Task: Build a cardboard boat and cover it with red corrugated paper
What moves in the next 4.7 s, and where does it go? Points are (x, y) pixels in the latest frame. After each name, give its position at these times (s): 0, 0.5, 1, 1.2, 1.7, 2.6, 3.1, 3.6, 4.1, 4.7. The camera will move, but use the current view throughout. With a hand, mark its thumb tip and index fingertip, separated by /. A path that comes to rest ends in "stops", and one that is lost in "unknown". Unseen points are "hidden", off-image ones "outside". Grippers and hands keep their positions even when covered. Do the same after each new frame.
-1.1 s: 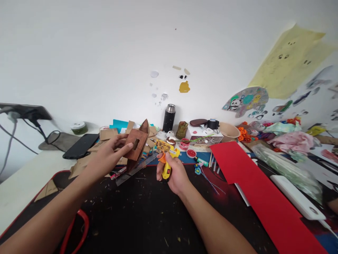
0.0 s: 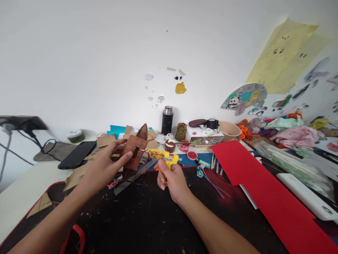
yellow hot glue gun: (166, 159) (170, 157) (171, 157) (171, 156) (170, 156) (172, 155) (171, 155) (168, 158) (170, 156) (171, 156)
right hand: (160, 158)/(157, 173) (161, 155)/(166, 175) (162, 154)/(168, 178) (163, 154)/(168, 178) (160, 155)/(168, 178) (162, 154)/(170, 176) (161, 154)/(169, 176) (158, 157)/(167, 179) (160, 155)/(168, 175) (161, 155)/(169, 177)

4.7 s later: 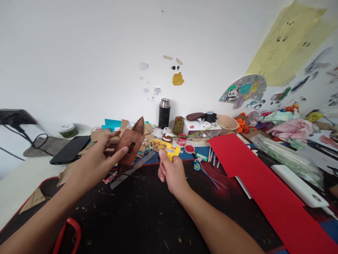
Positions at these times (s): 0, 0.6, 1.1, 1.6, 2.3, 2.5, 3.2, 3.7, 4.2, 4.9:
yellow hot glue gun: (167, 150) (167, 150) (164, 152) (160, 155) (164, 153) stops
right hand: (157, 148)/(165, 170) (157, 148)/(165, 170) (154, 151)/(164, 173) (151, 155)/(152, 169) (154, 152)/(156, 168) (155, 150)/(159, 168) (154, 150)/(164, 172) (152, 152)/(162, 175) (152, 153)/(161, 173) (153, 151)/(163, 172)

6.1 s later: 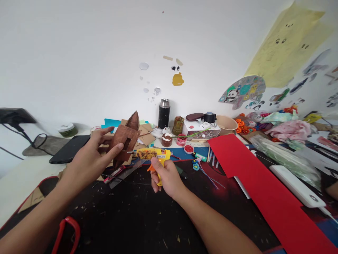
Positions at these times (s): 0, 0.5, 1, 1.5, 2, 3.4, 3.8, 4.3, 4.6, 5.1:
yellow hot glue gun: (157, 156) (163, 152) (165, 152) (165, 152) (162, 154) (162, 154) (162, 154) (158, 156) (156, 158) (160, 156)
right hand: (152, 156)/(153, 175) (155, 152)/(153, 168) (155, 151)/(157, 172) (155, 151)/(157, 169) (152, 153)/(156, 171) (151, 154)/(156, 172) (150, 155)/(156, 172) (148, 157)/(154, 174) (146, 159)/(153, 178) (148, 157)/(154, 175)

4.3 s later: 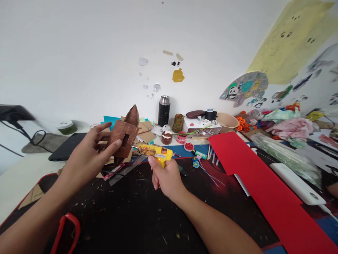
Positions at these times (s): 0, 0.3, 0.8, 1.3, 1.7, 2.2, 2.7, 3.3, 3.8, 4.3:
right hand: (147, 155)/(154, 172) (145, 157)/(152, 175) (147, 155)/(153, 173) (144, 158)/(153, 178) (148, 154)/(153, 172) (147, 155)/(153, 172) (144, 159)/(151, 175) (146, 156)/(152, 173) (143, 159)/(151, 176) (141, 160)/(150, 179)

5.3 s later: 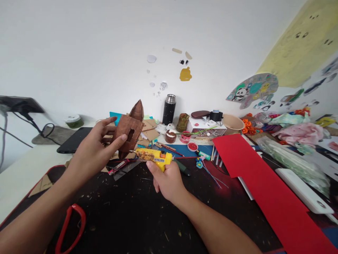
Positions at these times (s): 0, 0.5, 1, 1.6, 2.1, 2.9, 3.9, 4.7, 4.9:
right hand: (145, 160)/(154, 181) (148, 157)/(156, 176) (146, 158)/(155, 179) (149, 156)/(156, 176) (150, 155)/(157, 175) (150, 157)/(153, 170) (148, 158)/(155, 174) (146, 160)/(155, 180) (146, 160)/(155, 180)

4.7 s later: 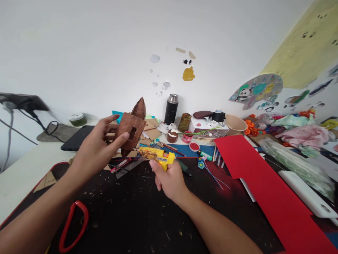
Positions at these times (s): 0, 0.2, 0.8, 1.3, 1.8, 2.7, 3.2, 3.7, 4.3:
brown cardboard boat: (132, 129) (132, 129) (131, 129) (130, 128) (130, 127) (97, 105) (41, 81) outside (111, 134)
yellow hot glue gun: (160, 156) (160, 156) (162, 155) (160, 155) (159, 157) (149, 165) (87, 214) (11, 223) (3, 241)
left hand: (128, 132)/(119, 116) (128, 131)/(120, 116) (126, 132)/(118, 116) (126, 131)/(118, 115) (125, 131)/(117, 115) (88, 112)/(75, 93) (18, 92)/(8, 66) outside (97, 127)/(106, 115)
right hand: (149, 159)/(157, 180) (148, 159)/(157, 179) (150, 158)/(156, 175) (149, 159)/(158, 178) (148, 159)/(156, 177) (139, 170)/(142, 180) (94, 224)/(102, 208) (28, 219)/(41, 210) (70, 208)/(81, 203)

